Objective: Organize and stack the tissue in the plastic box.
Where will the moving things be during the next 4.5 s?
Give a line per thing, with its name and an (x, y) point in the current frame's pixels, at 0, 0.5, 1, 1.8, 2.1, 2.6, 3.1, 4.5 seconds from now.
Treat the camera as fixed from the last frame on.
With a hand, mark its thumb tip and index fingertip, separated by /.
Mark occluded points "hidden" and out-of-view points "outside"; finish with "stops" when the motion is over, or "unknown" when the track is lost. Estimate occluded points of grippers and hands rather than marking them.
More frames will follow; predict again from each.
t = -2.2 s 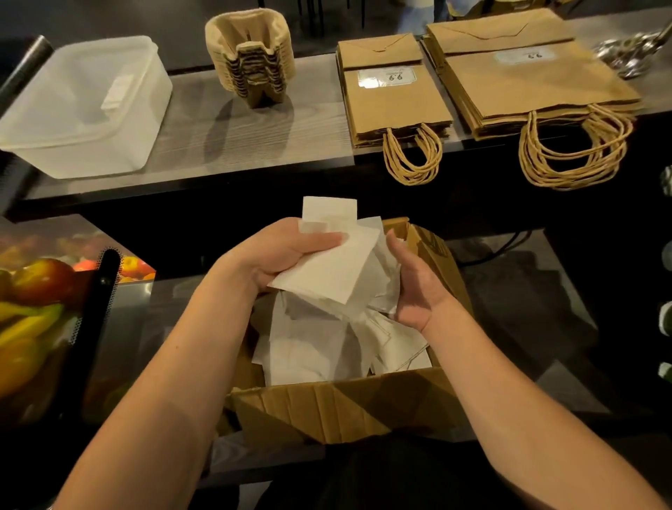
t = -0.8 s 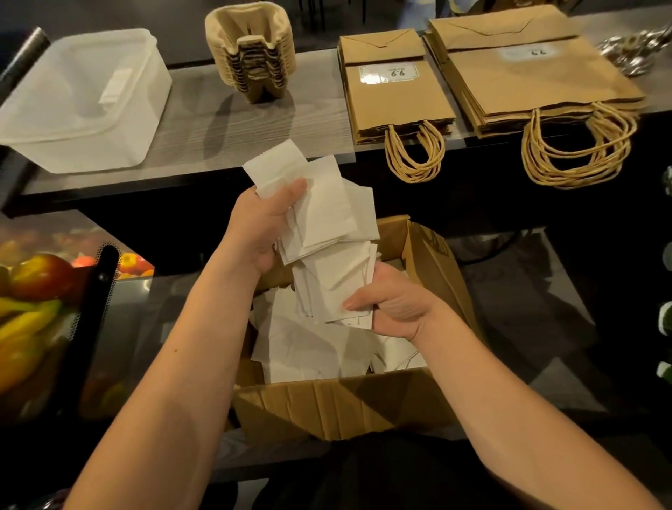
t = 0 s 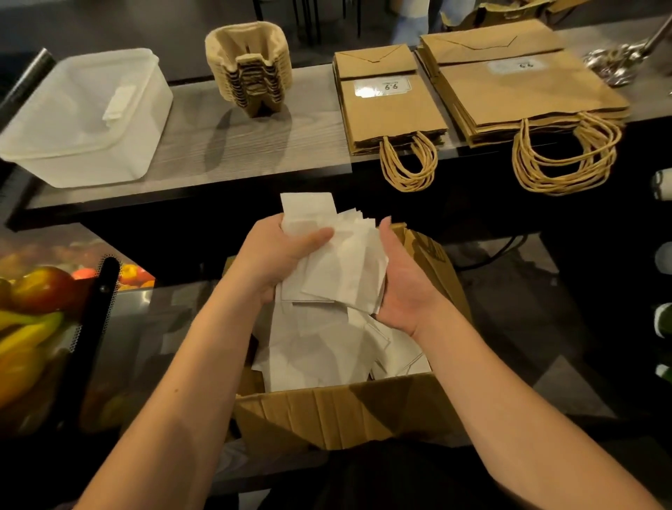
stack of white tissues: (336, 256) (333, 251) (336, 246) (334, 258) (335, 260) (316, 269) (330, 252) (347, 248)
left hand: (332, 223)/(321, 217) (321, 235)/(316, 224) (322, 247)/(314, 225) (328, 254)/(331, 227) (329, 261)/(326, 233) (285, 266)/(289, 234) (335, 218)/(326, 203) (333, 230)/(306, 189)
right hand: (375, 224)/(330, 236) (350, 242)/(340, 236) (367, 238)/(345, 236) (371, 215)/(338, 221) (360, 225)/(340, 226) (370, 232)/(352, 237) (340, 237)/(329, 229) (353, 226)/(340, 221)

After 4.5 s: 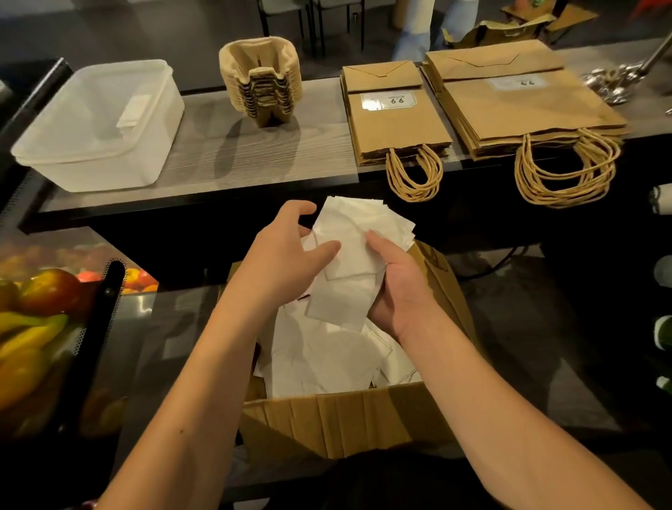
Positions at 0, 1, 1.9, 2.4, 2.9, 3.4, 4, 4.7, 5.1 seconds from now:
stack of white tissues: (353, 256) (360, 260) (351, 262) (358, 255) (346, 260) (353, 252) (390, 306) (408, 307) (410, 305)
left hand: (340, 238)/(313, 198) (259, 221)/(266, 213) (304, 216)/(301, 200) (339, 304)/(333, 299) (331, 251)/(327, 223) (328, 244)/(329, 229) (349, 314)/(336, 301) (336, 281)/(322, 280) (318, 256)/(302, 236)
right hand: (359, 234)/(346, 229) (364, 241)/(355, 240) (364, 235)/(337, 241) (359, 238)/(351, 235) (384, 226)/(329, 236) (342, 255)/(337, 245) (378, 305)/(385, 296) (401, 301)/(411, 292) (395, 302)/(403, 294)

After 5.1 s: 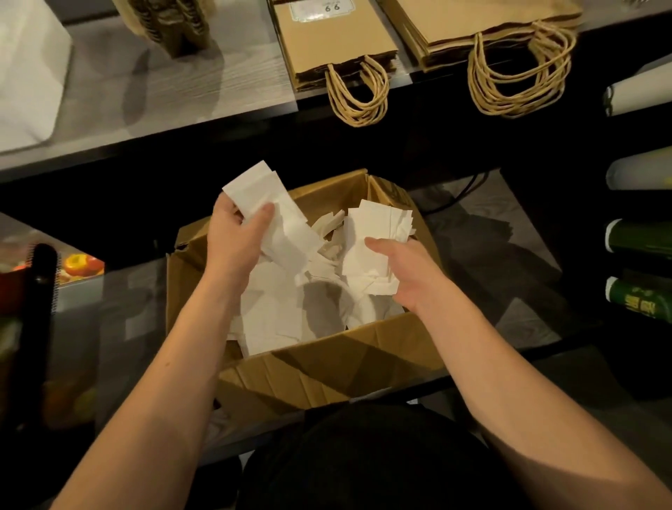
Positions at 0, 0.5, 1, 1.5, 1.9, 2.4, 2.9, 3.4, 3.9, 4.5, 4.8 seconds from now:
stack of white tissues: (375, 245) (357, 251) (370, 256) (382, 256) (369, 253) (361, 261) (379, 257) (365, 235) (326, 221) (317, 212) (316, 216)
left hand: (269, 205)/(248, 185) (346, 221)/(333, 185) (321, 237)/(306, 226) (320, 220)/(320, 222) (356, 254)/(346, 226) (309, 304)/(289, 277) (315, 279)/(305, 275) (286, 203)/(283, 199) (289, 175)/(284, 161) (323, 192)/(319, 196) (310, 197)/(312, 177)
right hand: (359, 243)/(367, 235) (358, 232)/(343, 230) (361, 245)/(363, 240) (374, 242)/(379, 240) (391, 214)/(354, 231) (349, 254)/(357, 246) (366, 249)/(378, 239) (350, 229)/(359, 222) (319, 206)/(302, 208) (326, 183)/(288, 195) (337, 182)/(288, 195)

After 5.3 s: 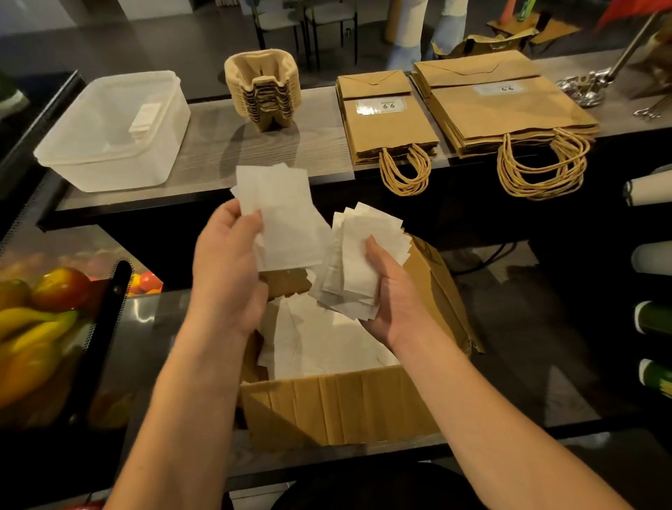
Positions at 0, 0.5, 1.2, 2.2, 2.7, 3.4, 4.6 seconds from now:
stack of white tissues: (361, 260) (353, 253) (345, 250) (311, 216) (244, 110) (255, 124) (254, 133)
left hand: (263, 209)/(270, 192) (335, 235)/(320, 206) (301, 258)/(301, 239) (300, 205)/(249, 165) (246, 123)/(222, 103) (249, 144)/(239, 94) (251, 147)/(210, 87)
right hand: (355, 241)/(345, 244) (355, 253)/(332, 249) (349, 241)/(360, 232) (299, 207)/(298, 204) (248, 113)/(265, 90) (257, 150)/(265, 105) (256, 157)/(260, 98)

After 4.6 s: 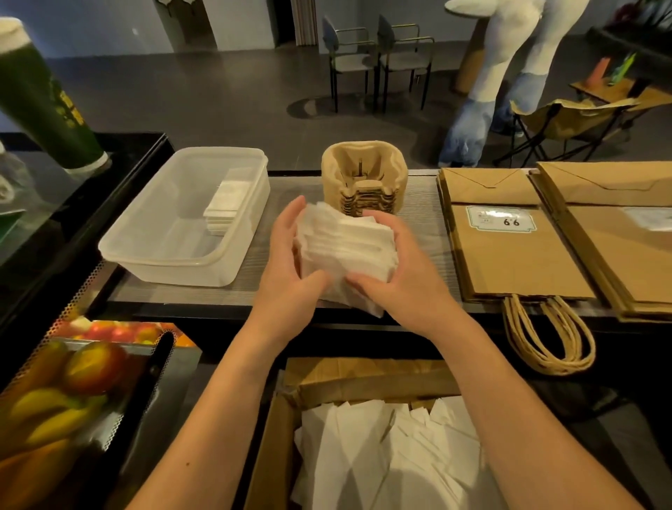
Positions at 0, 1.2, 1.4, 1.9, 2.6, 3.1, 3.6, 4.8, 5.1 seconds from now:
stack of white tissues: (348, 253) (346, 250) (352, 251) (350, 251) (363, 248) (354, 255) (359, 261) (351, 255) (355, 251)
left hand: (343, 275)/(306, 195) (319, 243)/(309, 215) (317, 230)/(318, 226) (293, 224)/(297, 225) (357, 252)/(346, 254) (319, 260)/(352, 253) (352, 226)/(359, 235) (315, 210)/(327, 196) (363, 276)/(356, 228)
right hand: (344, 279)/(362, 210) (360, 277)/(371, 228) (355, 283)/(383, 200) (353, 279)/(375, 225) (353, 289)/(373, 209) (355, 293)/(371, 211) (350, 291)/(374, 206) (345, 277)/(364, 212) (357, 270)/(358, 240)

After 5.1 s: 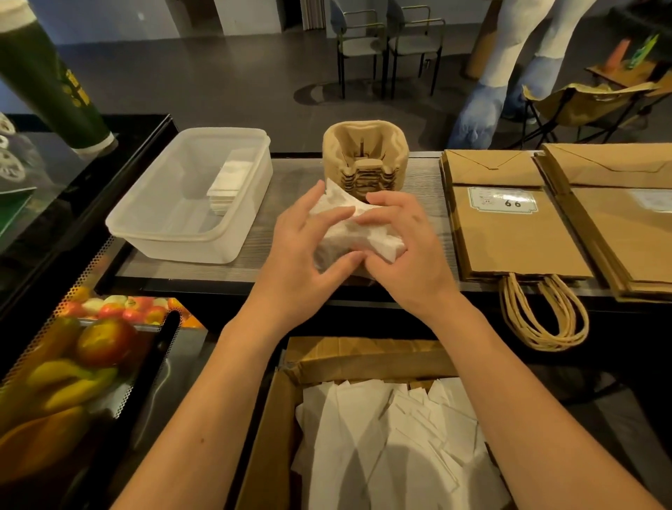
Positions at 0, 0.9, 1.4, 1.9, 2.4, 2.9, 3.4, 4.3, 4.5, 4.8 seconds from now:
stack of white tissues: (354, 229) (353, 233) (365, 241) (332, 188) (344, 231) (353, 230) (343, 237) (346, 230) (351, 230) (347, 223)
left hand: (361, 254)/(355, 206) (333, 255)/(329, 173) (361, 279)/(368, 226) (348, 202)/(335, 177) (325, 234)/(282, 167) (349, 202)/(352, 179) (315, 142)/(318, 141) (336, 249)/(303, 174) (338, 259)/(350, 199) (334, 252)/(331, 186)
right hand: (356, 249)/(358, 219) (349, 260)/(360, 197) (354, 259)/(382, 150) (337, 252)/(366, 191) (362, 256)/(372, 192) (345, 257)/(368, 187) (347, 255)/(372, 188) (348, 253)/(366, 188) (341, 259)/(368, 184) (345, 252)/(367, 179)

